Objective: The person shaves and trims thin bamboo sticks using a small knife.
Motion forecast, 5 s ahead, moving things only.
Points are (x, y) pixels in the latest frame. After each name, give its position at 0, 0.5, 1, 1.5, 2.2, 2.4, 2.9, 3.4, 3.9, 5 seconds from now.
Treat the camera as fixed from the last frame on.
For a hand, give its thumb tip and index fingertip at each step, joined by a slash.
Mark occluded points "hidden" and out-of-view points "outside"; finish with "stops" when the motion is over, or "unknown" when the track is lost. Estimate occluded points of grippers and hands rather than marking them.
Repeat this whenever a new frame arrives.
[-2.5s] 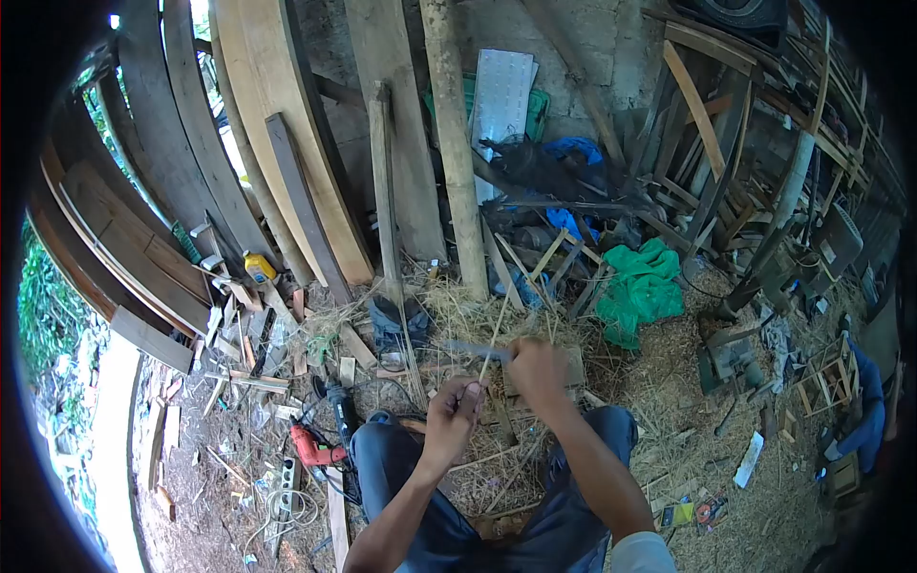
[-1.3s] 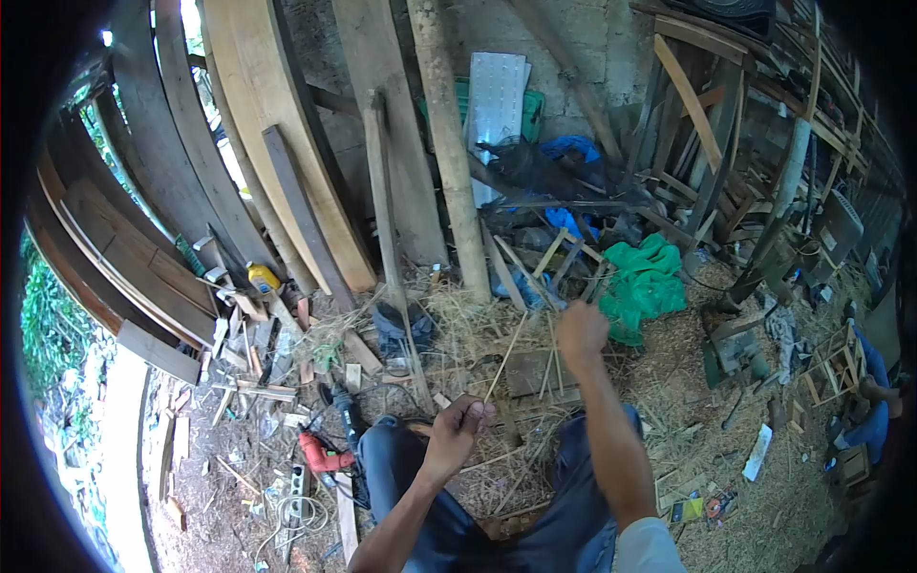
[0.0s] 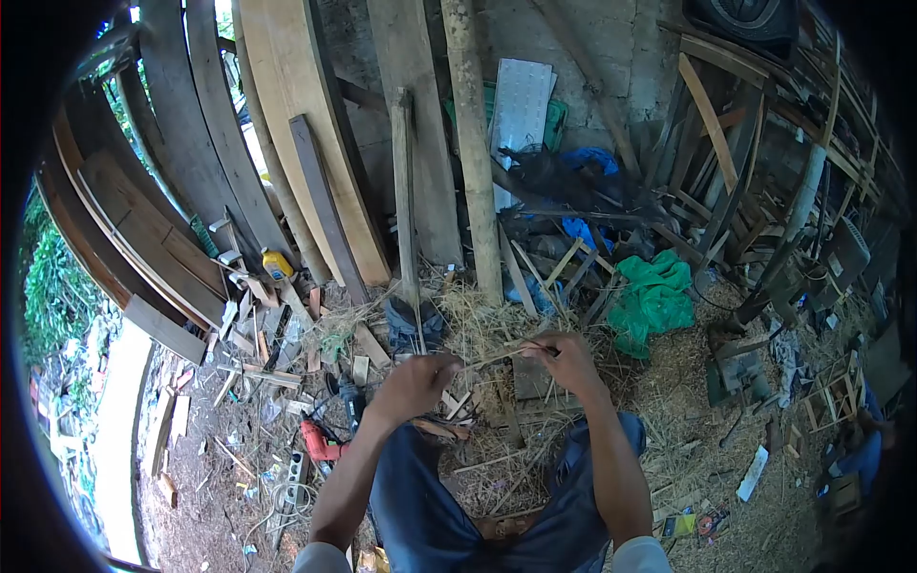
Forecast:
small knife with dark handle: (546, 350) (503, 360) (522, 351) (544, 334) (502, 379) (531, 337) (495, 380) (555, 321) (499, 357) (578, 317)
thin bamboo stick: (490, 360) (486, 366) (522, 352) (503, 351) (516, 354) (510, 359) (512, 352) (492, 359) (510, 345) (520, 371)
left hand: (450, 375)/(452, 367) (488, 367)/(490, 364) (516, 374)/(519, 377) (488, 380)/(497, 387) (499, 388)/(508, 395) (495, 390)/(503, 397) (493, 395)/(502, 402) (473, 402)/(484, 412) (491, 393)/(499, 403) (494, 410)/(501, 422)
right hand: (530, 351)/(527, 344) (520, 357)/(521, 357) (548, 342)/(546, 342) (551, 342)/(553, 340) (522, 367)/(525, 369) (552, 343)/(557, 348) (512, 368)/(516, 369) (555, 334)/(560, 337) (525, 357)/(531, 358) (584, 324)/(591, 332)

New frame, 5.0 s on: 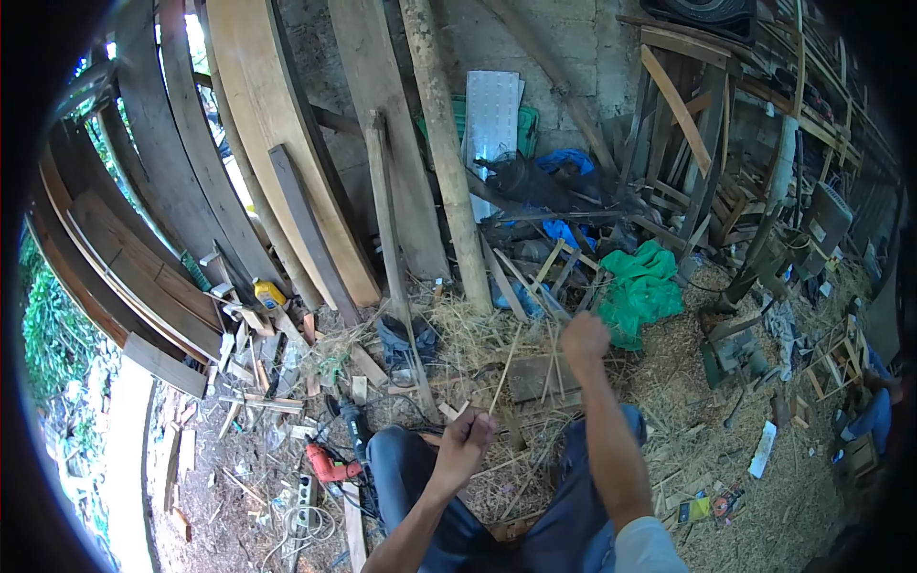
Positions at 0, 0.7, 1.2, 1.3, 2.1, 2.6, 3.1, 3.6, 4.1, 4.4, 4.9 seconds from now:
small knife with dark handle: (562, 314) (537, 320) (513, 347) (548, 314) (490, 358) (548, 323) (522, 306) (496, 328) (512, 317) (509, 304) (515, 302)
thin bamboo stick: (506, 370) (510, 366) (499, 364) (499, 365) (491, 353) (446, 335) (440, 305) (443, 313) (457, 348) (492, 343) (493, 314)
left hand: (484, 410)/(493, 421) (488, 404)/(496, 417) (483, 396)/(491, 410) (477, 403)/(486, 418) (478, 388)/(484, 401) (443, 348)/(454, 359) (451, 321)/(457, 326) (448, 321)/(448, 321) (440, 347)/(440, 344) (466, 345)/(470, 347) (480, 342)/(485, 350)
right hand: (568, 320)/(576, 327) (550, 326)/(556, 331) (529, 349)/(537, 348) (545, 331)/(552, 336) (518, 351)/(520, 353) (551, 339)/(564, 336) (507, 315)/(515, 324) (479, 345)/(483, 340) (523, 325)/(520, 320) (519, 306)/(522, 303) (531, 307)/(536, 309)

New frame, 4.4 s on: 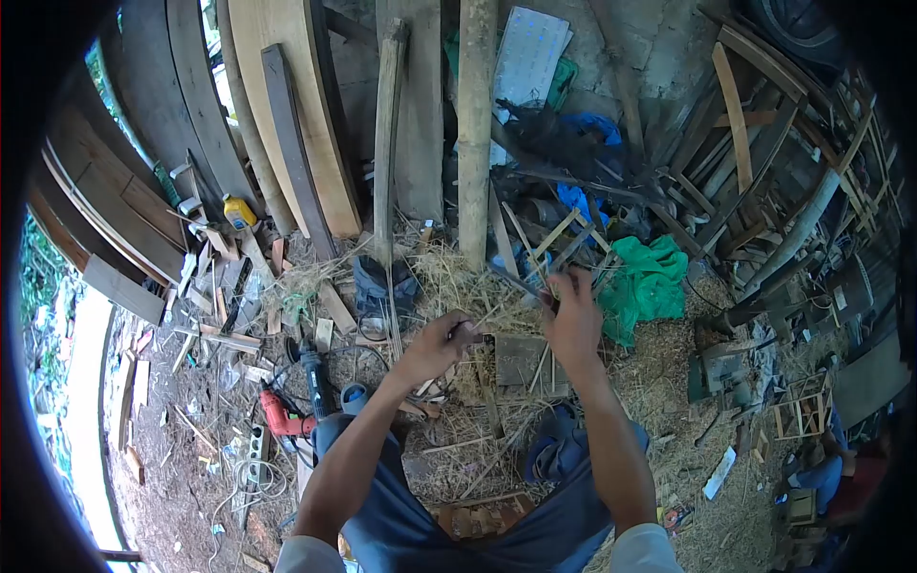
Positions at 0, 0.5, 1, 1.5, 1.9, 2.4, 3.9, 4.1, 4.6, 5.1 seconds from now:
small knife with dark handle: (534, 291) (536, 284) (512, 300) (587, 280) (527, 296) (505, 302) (580, 277) (560, 283) (497, 316) (501, 314)
thin bamboo stick: (504, 335) (515, 301) (518, 290) (503, 295) (515, 298) (514, 290) (520, 307) (511, 297) (492, 296) (517, 299)
left hand: (472, 332)/(476, 334) (493, 336)/(496, 345) (498, 323)/(504, 336) (483, 337)/(490, 348) (493, 334)/(499, 342) (496, 322)/(503, 332) (494, 343)/(501, 352) (487, 332)/(490, 340) (479, 316)/(481, 323) (496, 330)/(502, 338)
right hand: (547, 297)/(550, 294) (555, 295)/(559, 299) (537, 294)/(537, 294) (597, 284)/(600, 286) (544, 298)/(545, 302) (539, 293)/(541, 297) (587, 282)/(592, 287) (569, 294)/(579, 301) (517, 319)/(523, 318) (527, 309)/(529, 313)

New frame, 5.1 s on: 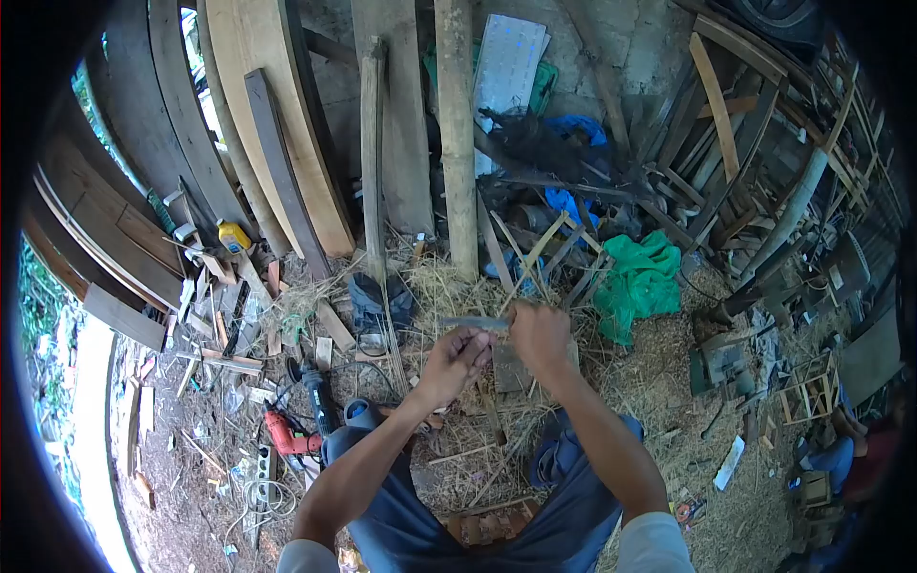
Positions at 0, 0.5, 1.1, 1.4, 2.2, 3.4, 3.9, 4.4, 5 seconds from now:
small knife with dark handle: (491, 322) (584, 284) (521, 291) (545, 283) (495, 306) (533, 303) (517, 297) (490, 334) (509, 318)
thin bamboo stick: (504, 307) (489, 310) (495, 307) (505, 312) (434, 278) (501, 311) stops
left hand: (485, 338)/(492, 346) (471, 343)/(478, 353) (477, 340)/(483, 352) (480, 344)/(486, 357) (461, 316)/(468, 315) (489, 335)/(501, 326) (491, 344)/(504, 328) (481, 344)/(498, 347) (482, 348)/(498, 355)
right hand: (516, 316)/(519, 319) (585, 281)/(588, 287) (542, 303)/(544, 307) (560, 293)/(563, 297) (482, 336)/(489, 336) (544, 303)/(547, 305) (538, 295)/(541, 300) (508, 322)/(516, 326) (528, 322)/(525, 321)

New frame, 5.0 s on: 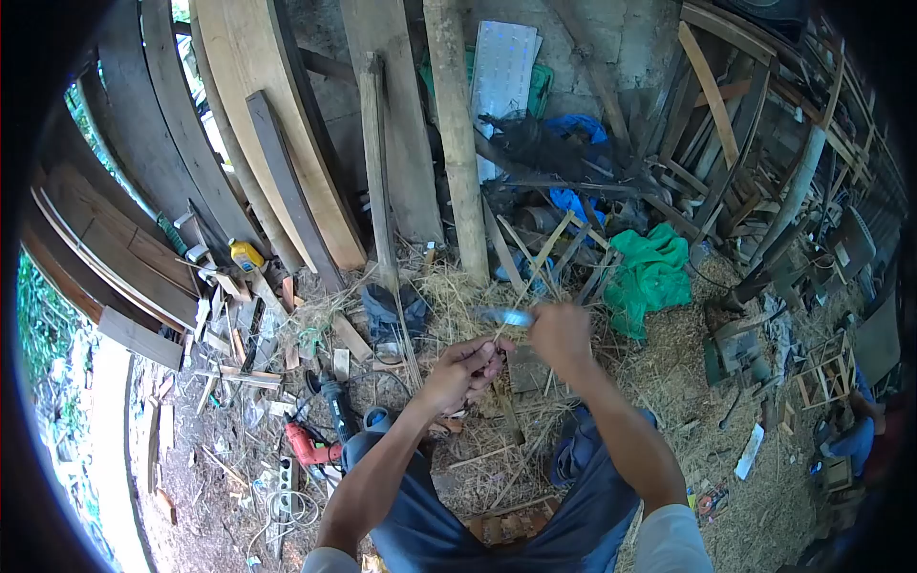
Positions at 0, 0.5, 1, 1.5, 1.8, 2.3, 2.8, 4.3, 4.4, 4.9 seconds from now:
small knife with dark handle: (519, 317) (557, 280) (544, 299) (533, 304) (535, 298) (555, 287) (537, 305) (581, 274) (583, 275) (539, 329)
left hand: (492, 347)/(509, 353) (494, 353)/(509, 360) (491, 352)/(499, 344) (493, 358)/(500, 351) (495, 359)/(502, 353) (490, 358)/(500, 358) (490, 359)/(498, 362) (492, 353)/(505, 363) (498, 356)/(509, 365) (504, 323)/(506, 323)
right hand: (537, 320)/(534, 319) (571, 288)/(577, 288) (555, 311)/(555, 310) (547, 315)/(552, 318) (554, 302)/(560, 304) (562, 295)/(566, 296) (556, 307)/(563, 312) (554, 277)/(543, 284) (550, 282)/(542, 284) (529, 336)/(528, 327)

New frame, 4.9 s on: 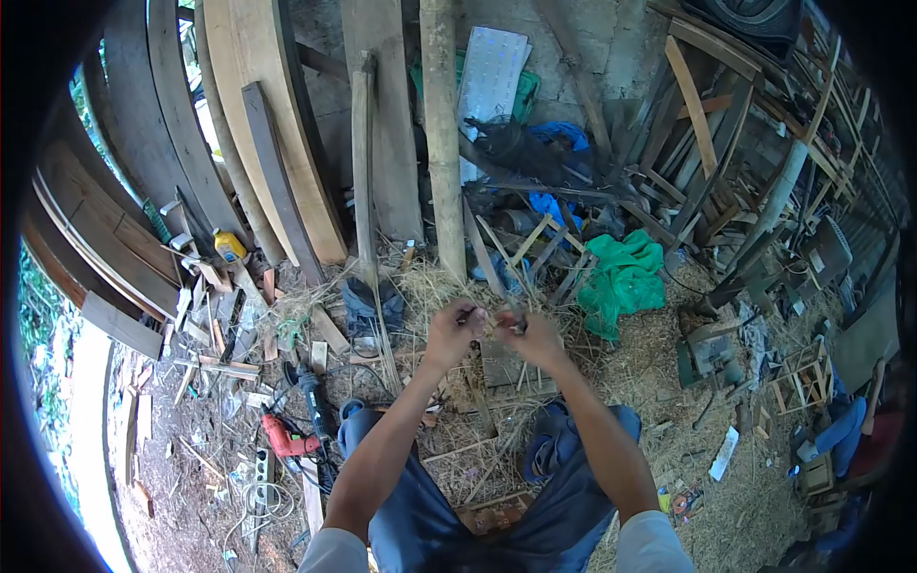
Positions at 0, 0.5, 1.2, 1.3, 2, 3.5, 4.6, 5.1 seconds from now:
small knife with dark handle: (512, 321) (520, 332) (500, 353) (497, 353) (504, 382) stops
thin bamboo stick: (490, 319) (488, 320) (496, 337) (494, 340) (503, 346) (501, 348) stops
left hand: (479, 313)/(480, 313) (469, 295)/(470, 295) (493, 326)/(489, 323) (492, 325)/(487, 322) (492, 334)/(484, 333) (493, 332)/(482, 336) stops
right hand: (502, 326)/(501, 318) (511, 342)/(516, 340) (496, 361)/(501, 367) (496, 362)/(501, 367) (508, 399)/(513, 393) (508, 391)/(512, 390) (509, 397)/(511, 393) (504, 391)/(509, 388)

